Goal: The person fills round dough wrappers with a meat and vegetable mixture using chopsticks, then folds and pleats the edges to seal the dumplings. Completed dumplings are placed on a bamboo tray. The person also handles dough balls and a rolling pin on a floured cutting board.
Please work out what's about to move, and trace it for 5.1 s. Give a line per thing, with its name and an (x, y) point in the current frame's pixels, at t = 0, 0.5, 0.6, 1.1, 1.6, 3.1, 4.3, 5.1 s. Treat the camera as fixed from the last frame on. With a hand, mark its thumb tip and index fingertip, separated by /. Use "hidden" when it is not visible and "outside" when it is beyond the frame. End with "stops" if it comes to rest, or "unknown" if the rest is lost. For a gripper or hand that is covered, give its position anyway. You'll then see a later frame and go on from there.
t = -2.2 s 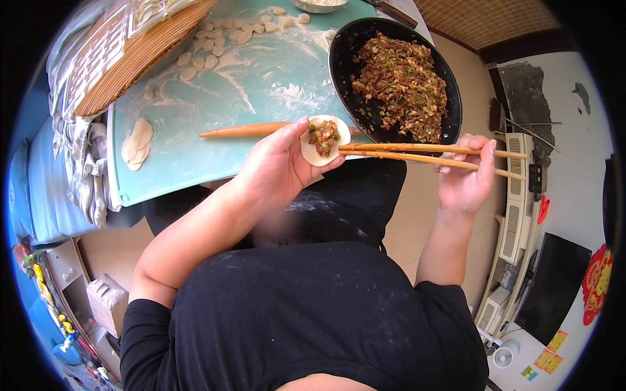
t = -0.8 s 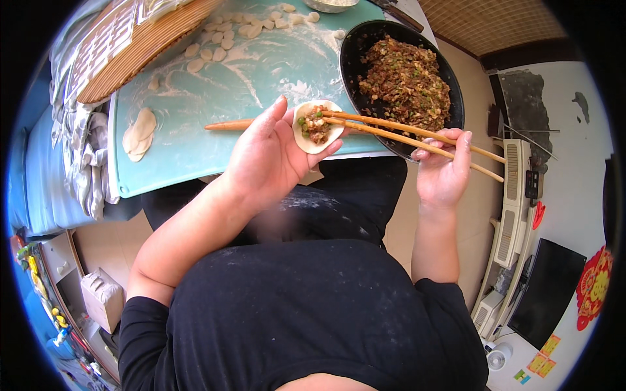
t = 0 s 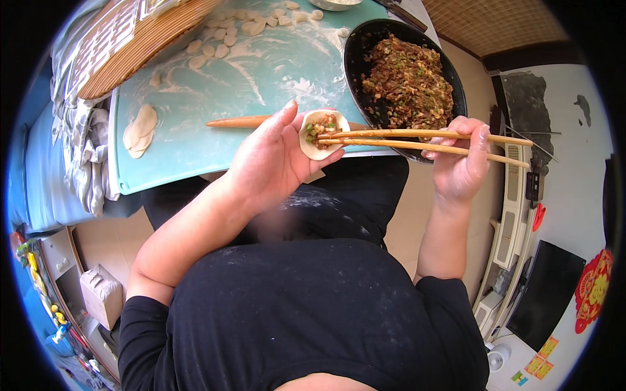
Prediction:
round dough wrapper (dumpling): (324, 134) (318, 130) (316, 130) (315, 127) (316, 127) hidden (304, 124) (305, 135)
pair of wooden chopsticks: (424, 140) (421, 140) (427, 143) (419, 134) (413, 134) (370, 221) (435, 127) (433, 134)
left hand: (289, 98)/(338, 110) (286, 99)/(329, 107) (283, 98)/(327, 105) (276, 95)/(328, 104) (275, 95)/(329, 103) unknown
right hand: (484, 128)/(460, 129) (482, 137)/(455, 134) (485, 141)/(457, 138) (484, 132)/(460, 130) (478, 136)/(453, 133) (360, 268)/(375, 231) (492, 144)/(467, 133) (406, 167)/(402, 176)

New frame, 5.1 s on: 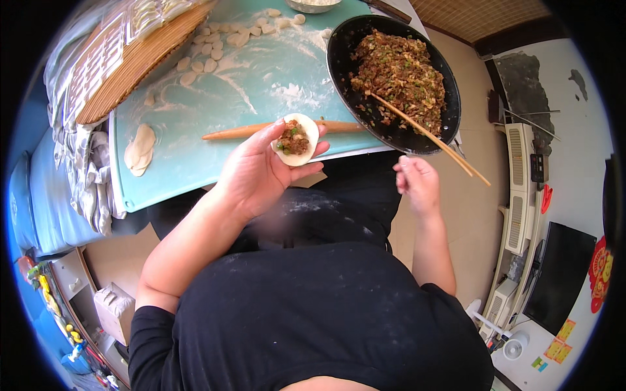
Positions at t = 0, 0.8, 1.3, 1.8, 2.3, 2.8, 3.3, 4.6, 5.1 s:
round dough wrapper (dumpling): (294, 139) (297, 153) (293, 161) (294, 170) (294, 178) (294, 171) (295, 152) (290, 160) (295, 164)
left hand: (279, 119)/(308, 120) (285, 131)/(308, 130) (297, 150)/(311, 138) (311, 184)/(312, 136) (305, 186)/(312, 119) (307, 185)/(306, 146) (299, 175)/(298, 128) (303, 176)/(297, 133) (309, 179)/(306, 138)
right hand: (402, 160)/(398, 169) (315, 179)/(303, 169) (309, 174)/(311, 167) (316, 169)/(318, 157) (318, 175)/(314, 165) (321, 166)/(315, 150) (319, 170)/(322, 144) (305, 163)/(297, 135) (307, 158)/(299, 134)

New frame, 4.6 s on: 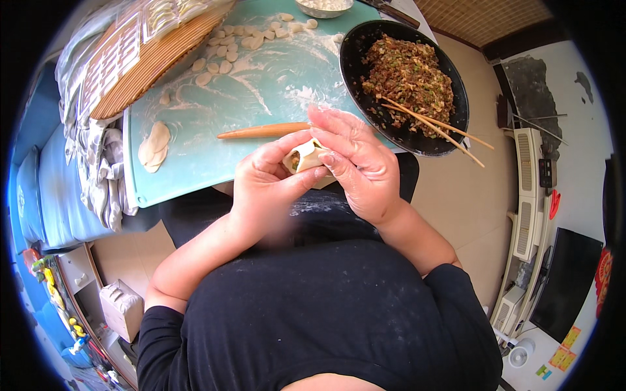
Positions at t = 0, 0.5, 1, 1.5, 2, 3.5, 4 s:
round dough wrapper (dumpling): (306, 156) (310, 161) (312, 155) (313, 149) (321, 137) (324, 146) (325, 149)
left hand: (318, 173)/(313, 131) (324, 176)/(322, 137) (323, 172)/(317, 137) (315, 170)/(306, 127) (309, 153)/(305, 134) stops
right hand: (321, 160)/(313, 133) (323, 155)/(315, 132) (328, 156)/(325, 139) (327, 162)/(321, 130) (326, 157)/(331, 128) (324, 160)/(332, 139) (324, 159)/(331, 146)

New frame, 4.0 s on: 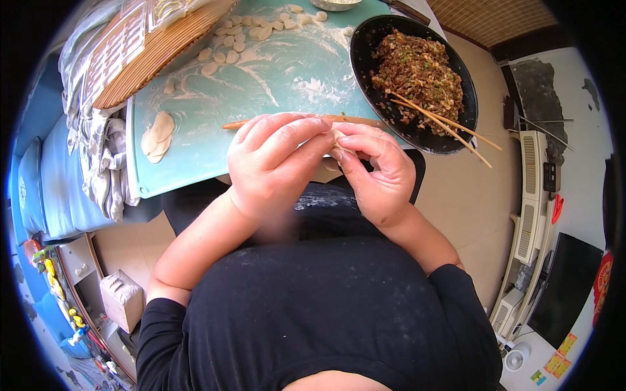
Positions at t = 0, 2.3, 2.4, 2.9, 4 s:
round dough wrapper (dumpling): (335, 142) (336, 152) (335, 155) (328, 159) (310, 139)
left hand: (319, 145)/(327, 132) (316, 159)/(314, 141) (323, 165)/(321, 144) (316, 163)/(325, 148) (316, 150)/(313, 123)
right hand: (334, 152)/(341, 139) (361, 118)/(318, 129) (360, 116)/(314, 129) (352, 120)/(304, 136) (328, 147)/(335, 149)

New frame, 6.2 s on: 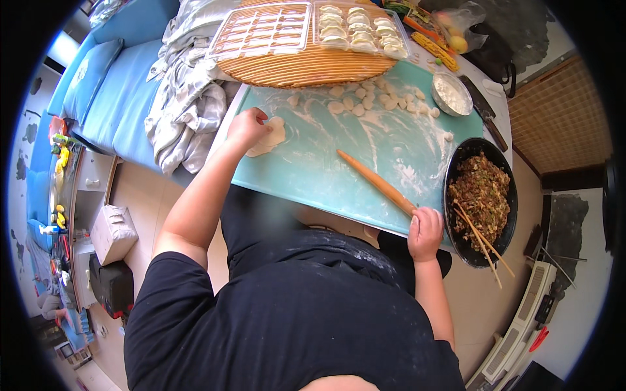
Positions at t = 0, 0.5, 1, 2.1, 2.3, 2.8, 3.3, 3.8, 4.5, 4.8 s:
pair of wooden chopsticks: (481, 241) (481, 241) (478, 242) (492, 220) (497, 231) (492, 234) (492, 244) (491, 252) (476, 279) (495, 280)
tapered wooden rolling pin: (381, 186) (411, 196) stops
round dough wrapper: (268, 134) (329, 141) (384, 190) (406, 211) (405, 209) (406, 212) (407, 214) (417, 217) (451, 210) (452, 210)
left hand: (268, 129)/(263, 122) (315, 132)/(325, 128) (377, 179)/(391, 174) (408, 198)/(413, 202) (408, 198)/(412, 200) (411, 201)/(413, 206) (411, 205)/(414, 210) (422, 211)/(426, 211) (450, 184)/(464, 202) (450, 184)/(464, 201)
right hand: (415, 217)/(416, 212) (453, 266)/(444, 272) (494, 276)/(493, 279) (494, 208)/(488, 205) (496, 218)/(489, 216) (492, 222)/(485, 220) (501, 237)/(491, 234) (504, 247)/(493, 244) (465, 292)/(469, 281) (498, 304)/(496, 288)

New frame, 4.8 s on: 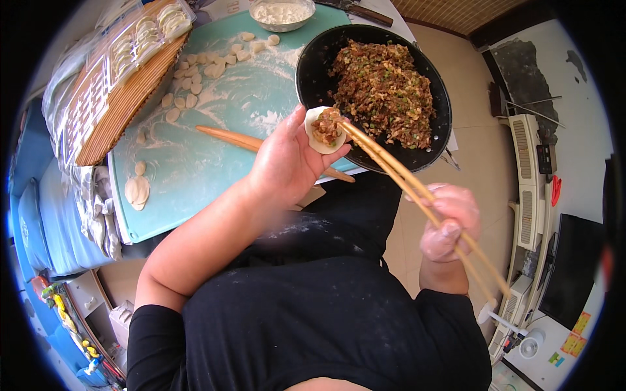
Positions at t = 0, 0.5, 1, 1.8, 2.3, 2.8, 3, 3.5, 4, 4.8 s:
pair of wooden chopsticks: (421, 195) (425, 168) (424, 156) (423, 162) (426, 159) (444, 157) (437, 184) (448, 168) (432, 163) (404, 148)
round dough wrapper: (326, 129) (330, 134) (331, 141) (328, 143) (324, 147) (320, 142) (322, 142) (316, 146) (322, 158) (306, 149)
left hand: (299, 105)/(337, 109) (304, 112)/(342, 115) (311, 118)/(343, 123) (319, 129)/(342, 127) (323, 145)/(339, 130) (298, 121)/(335, 124) (296, 119)/(336, 123) (285, 114)/(335, 125) (288, 121)/(343, 140) (270, 121)/(324, 129)
right hand: (450, 226)/(438, 201) (482, 177)/(457, 168) (482, 163)/(458, 157) (476, 164)/(452, 160) (488, 170)/(463, 163) (480, 167)/(462, 155) (472, 197)/(450, 178) (507, 170)/(482, 165) (485, 142)/(460, 147) (457, 139)/(434, 138)

